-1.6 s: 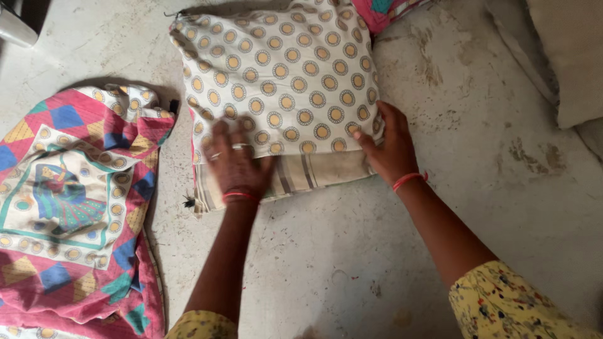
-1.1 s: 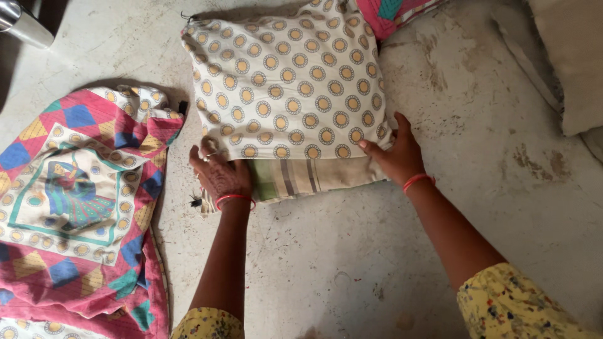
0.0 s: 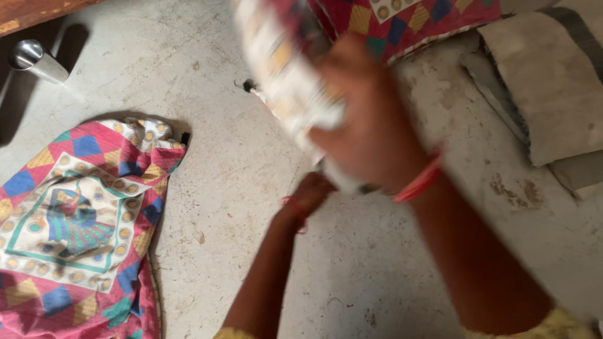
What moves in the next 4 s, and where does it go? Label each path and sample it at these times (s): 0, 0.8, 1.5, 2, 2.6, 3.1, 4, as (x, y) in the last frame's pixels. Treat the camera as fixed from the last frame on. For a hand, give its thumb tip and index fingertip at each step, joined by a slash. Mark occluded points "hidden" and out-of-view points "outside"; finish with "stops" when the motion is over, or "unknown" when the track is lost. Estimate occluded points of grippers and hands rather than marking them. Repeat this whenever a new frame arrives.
cushion in pink patterned cover with dotted white back: (297, 80) (269, 161) (300, 160) (300, 157) (300, 147) (304, 154) (292, 147)
left hand: (338, 183)/(342, 187) (211, 182)/(192, 186) (218, 137)/(211, 152) (218, 132)/(210, 141) (196, 131)/(202, 136) (194, 92)/(207, 102) (282, 149)/(258, 118)
right hand: (307, 122)/(295, 66) (339, 144)/(352, 130) (369, 100)/(362, 122) (349, 72)/(337, 88) (355, 53)/(352, 34) (340, 57)/(337, 44) (326, 134)/(327, 104)

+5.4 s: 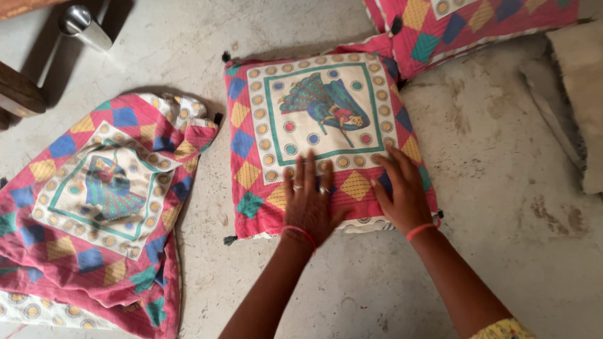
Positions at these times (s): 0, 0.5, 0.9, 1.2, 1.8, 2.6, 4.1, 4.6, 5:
cushion in pink patterned cover with dotted white back: (325, 141) (325, 141) (325, 141) (325, 141) (324, 139) (327, 140) (323, 134) (324, 134) (322, 129)
left hand: (354, 207)/(326, 158) (359, 222)/(371, 172) (358, 219)/(359, 176) (356, 196)/(360, 171) (346, 210)/(353, 185) (340, 216)/(349, 189) (301, 215)/(308, 195) (276, 220)/(248, 214) (268, 216)/(240, 219)
right hand: (374, 180)/(376, 157) (400, 209)/(397, 186) (380, 213)/(387, 203) (384, 208)/(387, 208) (407, 219)/(403, 194) (403, 212)/(400, 191) (353, 222)/(349, 213) (357, 226)/(352, 227) (362, 212)/(358, 213)

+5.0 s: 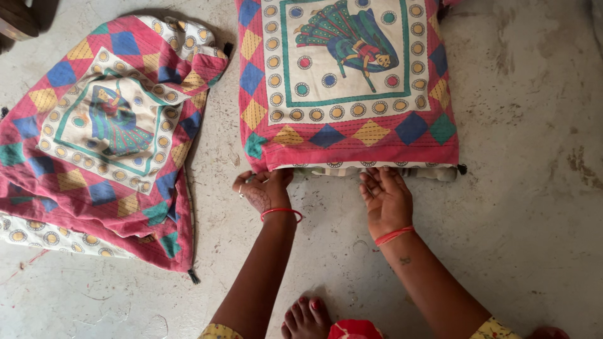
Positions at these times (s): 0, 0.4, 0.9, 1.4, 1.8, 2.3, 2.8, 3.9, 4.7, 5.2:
left hand: (281, 168)/(252, 171) (269, 160)/(273, 163) (267, 151)/(274, 143) (283, 160)/(287, 157) (290, 164)/(295, 155) (348, 161)/(360, 161) (360, 179)/(368, 175) (356, 169)/(367, 170) (352, 171)/(364, 172) (354, 172)/(360, 168)
right hand: (385, 168)/(380, 168) (386, 169)/(384, 167) (384, 164)/(384, 165) (392, 161)/(387, 165) (404, 164)/(400, 165) (436, 155)/(414, 151) (471, 172)/(440, 172) (441, 157)/(447, 156) (452, 146)/(448, 143) (448, 157)/(437, 146)

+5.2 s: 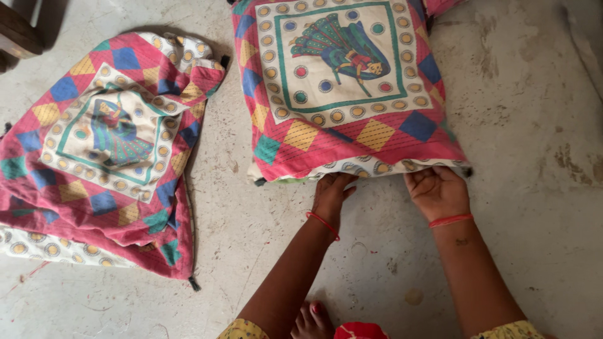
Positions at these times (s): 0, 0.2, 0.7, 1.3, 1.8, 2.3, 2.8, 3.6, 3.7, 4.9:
cushion in pink patterned cover with dotted white back: (344, 75) (344, 76) (340, 74) (338, 76) (338, 76) (337, 75) (331, 85) (325, 84) (323, 82) (338, 80)
left hand: (348, 172)/(354, 168) (340, 178)/(344, 175) (310, 172)/(313, 166) (300, 171)/(300, 167) (295, 174)/(298, 169) (292, 168)/(274, 170) (271, 172)/(263, 173) (248, 162)/(255, 153) (246, 159)/(254, 151) (241, 154)/(258, 135)
right hand: (438, 156)/(427, 146) (441, 152)/(424, 144) (423, 162)/(411, 154) (417, 163)/(406, 158) (418, 159)/(406, 154) (373, 184)/(364, 187) (328, 180)/(318, 179) (345, 172)/(337, 173) (346, 172)/(339, 173) (413, 159)/(411, 146)

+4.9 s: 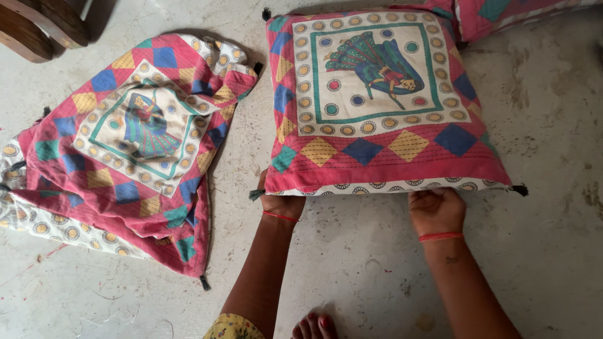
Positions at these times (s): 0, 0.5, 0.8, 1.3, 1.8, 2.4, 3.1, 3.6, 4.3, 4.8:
cushion in pink patterned cover with dotted white back: (375, 99) (377, 100) (362, 108) (362, 108) (362, 108) (362, 108) (366, 106) (366, 114) (375, 110) (451, 45)
left hand: (272, 160)/(289, 144) (258, 160)/(293, 149) (265, 142)/(266, 150) (333, 171)/(323, 97) (334, 174)/(321, 101) (321, 163)/(324, 113) (287, 82)/(271, 85) (289, 83)/(283, 100) (281, 109)/(269, 121) (392, 42)/(367, 31)
right hand: (439, 183)/(437, 170) (460, 185)/(461, 176) (505, 169)/(522, 156) (379, 157)/(375, 115) (388, 154)/(372, 118) (382, 112)/(391, 107) (434, 56)/(444, 58) (439, 58)/(440, 59) (433, 57)/(432, 33) outside

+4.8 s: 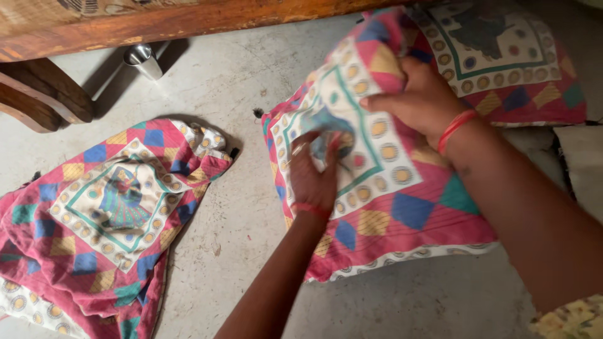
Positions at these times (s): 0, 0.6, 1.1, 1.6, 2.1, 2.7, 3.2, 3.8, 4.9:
cushion in pink patterned cover with dotted white back: (367, 160) (311, 166) (262, 180) (230, 201) (329, 191) (333, 190) (322, 193) (327, 184) (326, 180)
left hand: (330, 149)/(312, 138) (295, 131)/(280, 123) (207, 163)/(214, 160) (164, 199)/(167, 188) (259, 184)/(255, 188) (265, 196)/(249, 199) (255, 167)/(235, 164) (267, 126)/(244, 144) (258, 150)/(245, 169)
right hand: (371, 100)/(375, 78) (366, 90)/(332, 88) (325, 161)/(316, 183) (323, 155)/(312, 174) (393, 156)/(386, 149) (385, 163)/(401, 166) (401, 135)/(401, 141) (386, 100)/(380, 111) (388, 127)/(393, 130)

